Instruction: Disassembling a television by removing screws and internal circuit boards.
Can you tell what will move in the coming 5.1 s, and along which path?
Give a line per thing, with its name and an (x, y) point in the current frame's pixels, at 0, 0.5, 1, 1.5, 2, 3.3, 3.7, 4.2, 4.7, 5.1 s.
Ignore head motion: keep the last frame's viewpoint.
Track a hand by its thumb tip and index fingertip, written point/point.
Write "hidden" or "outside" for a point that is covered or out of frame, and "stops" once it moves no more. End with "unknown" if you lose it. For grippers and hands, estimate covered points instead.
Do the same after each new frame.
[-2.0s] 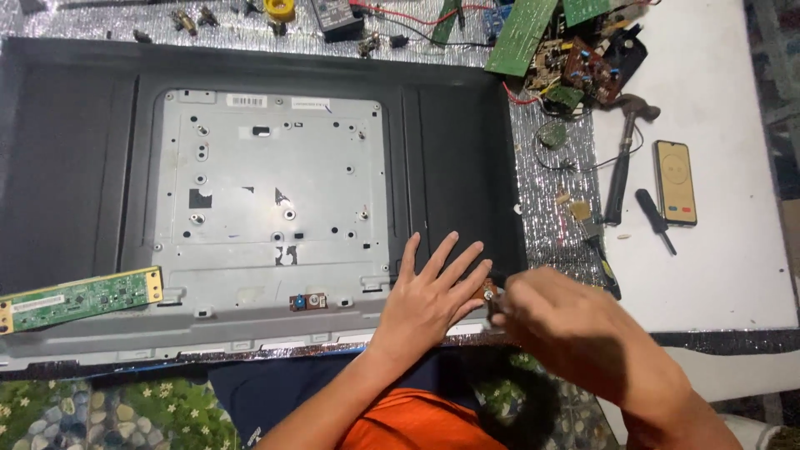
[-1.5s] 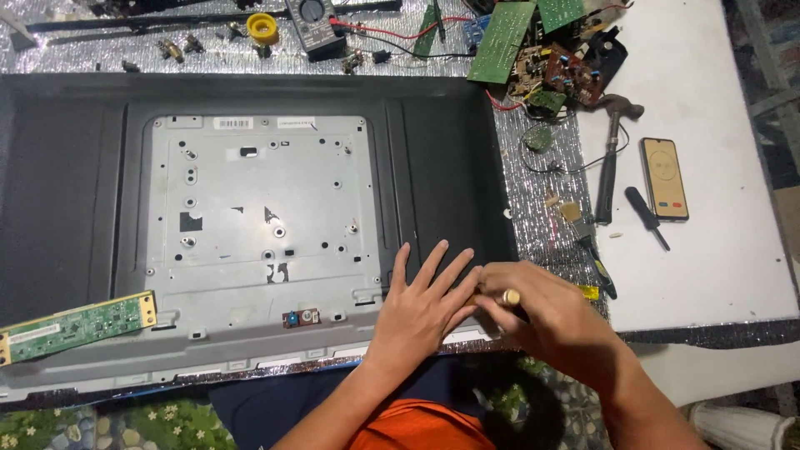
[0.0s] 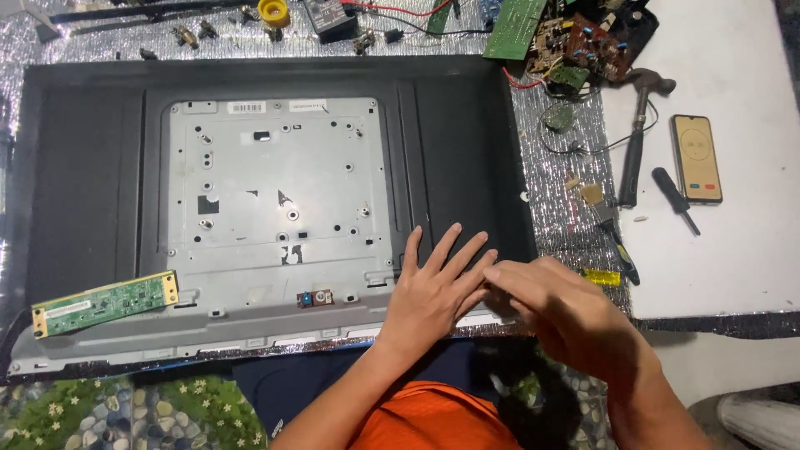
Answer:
left hand: (488, 288)/(493, 250) (490, 290)/(491, 252) (490, 289)/(492, 252) (489, 289)/(490, 251) (488, 291)/(490, 250) (486, 287)/(487, 252) (486, 291)/(477, 237) (484, 289)/(482, 249) stops
right hand: (513, 295)/(485, 275) (507, 283)/(494, 260) (507, 286)/(504, 263) (509, 291)/(497, 259) (509, 292)/(497, 261) (504, 288)/(493, 274) (506, 291)/(494, 267) (508, 306)/(496, 272) (512, 286)/(527, 257) (520, 286)/(523, 277)

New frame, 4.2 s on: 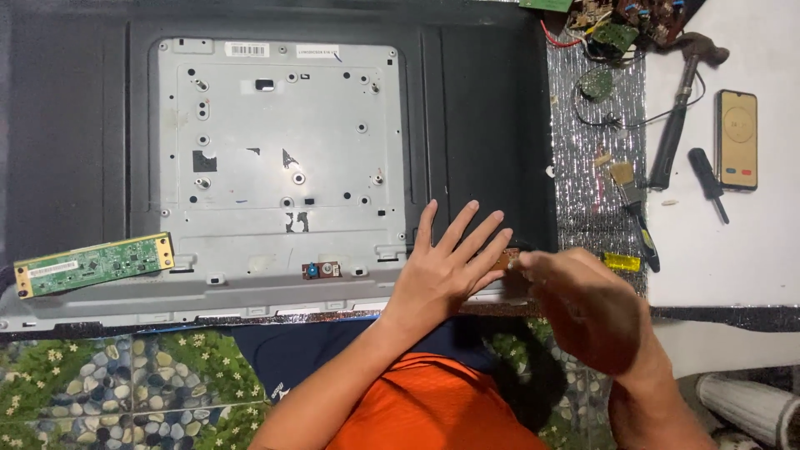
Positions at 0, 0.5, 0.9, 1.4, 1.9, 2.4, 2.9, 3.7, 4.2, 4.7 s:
clear-handled tester screwdriver: (521, 264) (531, 266) (537, 267) (527, 264) (527, 266) (540, 270) (532, 270) (533, 270) (533, 270) (539, 273)
right hand: (531, 293)/(525, 258) (537, 271)/(560, 243) (546, 272)/(553, 264) (549, 285)/(542, 268) (541, 278)/(536, 262) (552, 266)/(561, 254) (542, 288)/(549, 267) (544, 281)/(546, 264) (551, 281)/(546, 259) (548, 273)/(540, 257)

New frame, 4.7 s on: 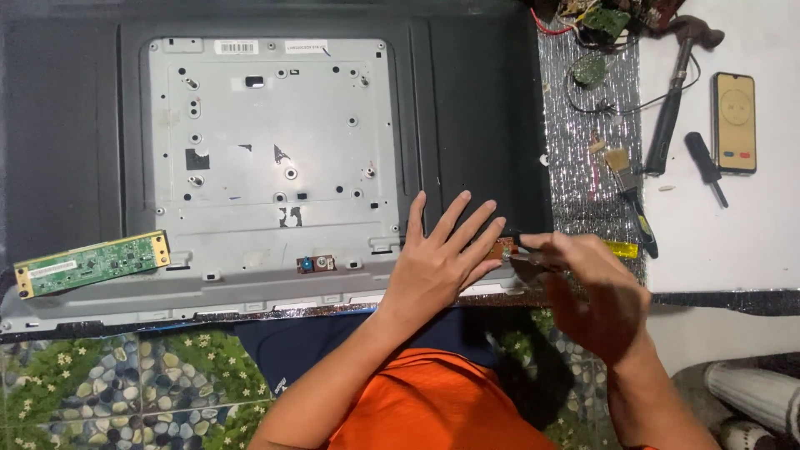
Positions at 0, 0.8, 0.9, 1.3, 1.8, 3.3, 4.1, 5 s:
clear-handled tester screwdriver: (535, 259) (529, 256) (527, 260) (522, 256) (523, 256) (554, 254) (556, 255) (562, 263)
left hand: (500, 256)/(501, 216) (498, 257)/(498, 213) (497, 258)/(498, 215) (498, 256)/(498, 213) (497, 256)/(495, 210) (479, 257)/(479, 229) (480, 257)/(477, 228) (460, 287)/(450, 254)
right hand: (544, 259)/(536, 242) (538, 258)/(548, 248) (542, 256)/(544, 256) (531, 257)/(528, 251) (530, 254)/(543, 243) (542, 250)/(569, 229) (548, 253)/(574, 236) (561, 264)/(597, 246)

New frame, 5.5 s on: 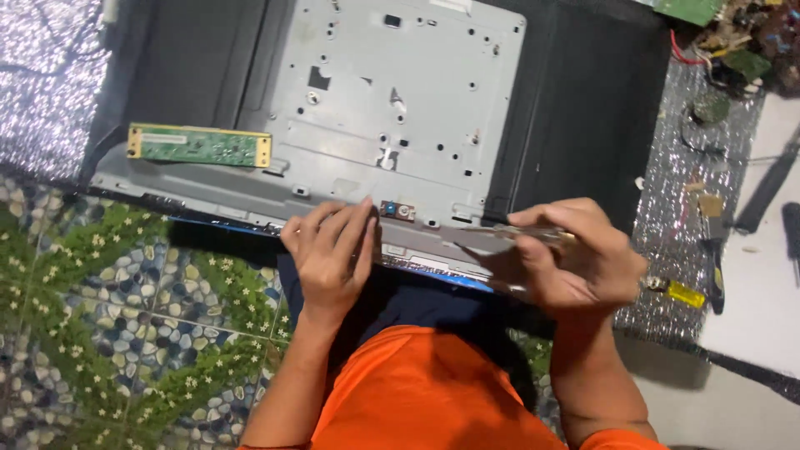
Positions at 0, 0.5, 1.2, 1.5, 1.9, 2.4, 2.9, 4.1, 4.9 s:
clear-handled tester screwdriver: (522, 233) (427, 210) (419, 206) (417, 207) (405, 201) (385, 206) (375, 215) (260, 154) (407, 204)
left hand: (376, 219)/(373, 200) (396, 217)/(380, 193) (398, 218)/(379, 193) (397, 218)/(380, 195) (397, 217)/(380, 193) (397, 220)/(385, 196) (394, 226)/(375, 204) (287, 176)/(261, 143) (406, 227)/(384, 196)
right hand: (519, 234)/(550, 208) (415, 210)/(430, 184) (407, 204)/(421, 179) (406, 206)/(418, 180) (392, 195)/(394, 170) (385, 209)/(387, 185) (384, 203)/(380, 190) (254, 109)/(223, 84) (427, 179)/(420, 155)

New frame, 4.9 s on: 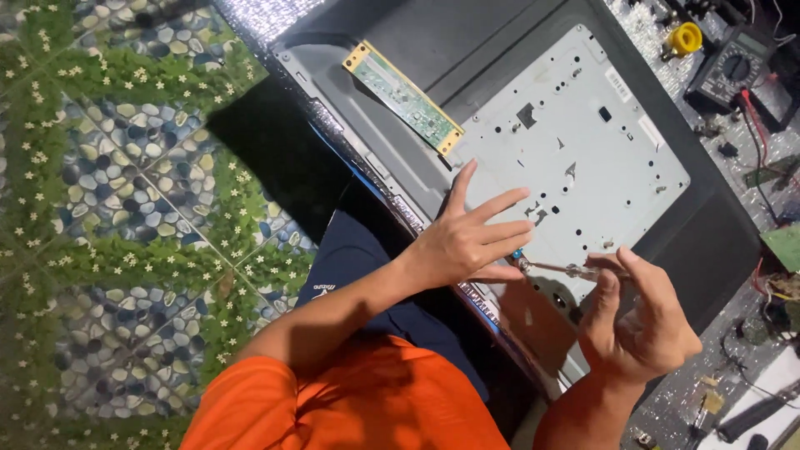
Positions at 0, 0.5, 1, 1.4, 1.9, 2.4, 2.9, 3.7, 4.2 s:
clear-handled tester screwdriver: (575, 270) (571, 269) (570, 270) (567, 269) (562, 266) (537, 271) (536, 269) (557, 239) (557, 230)
left hand: (520, 271)/(528, 238) (522, 269)/(525, 241) (522, 270)/(527, 241) (521, 269)/(526, 241) (513, 266)/(527, 241) (517, 264)/(530, 239) (513, 261)/(530, 239) (516, 243)/(531, 219) (511, 234)/(525, 207)
right hand: (609, 266)/(631, 251) (600, 263)/(622, 251) (596, 270)/(620, 259) (593, 264)/(619, 251) (576, 266)/(591, 249) (561, 310)/(581, 310) (607, 277)/(601, 306) (564, 241)/(587, 213) (522, 263)/(553, 219)

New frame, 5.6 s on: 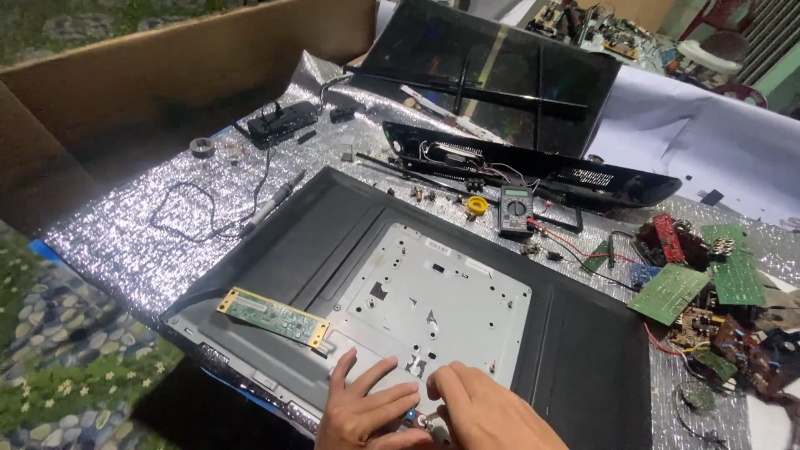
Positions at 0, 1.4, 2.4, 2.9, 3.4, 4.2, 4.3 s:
right hand: (439, 430)/(436, 399) (419, 415)/(432, 408) (426, 436)/(425, 414) (422, 447)/(424, 421) (423, 448)/(434, 427) (426, 436)/(432, 414) (426, 438)/(429, 414)

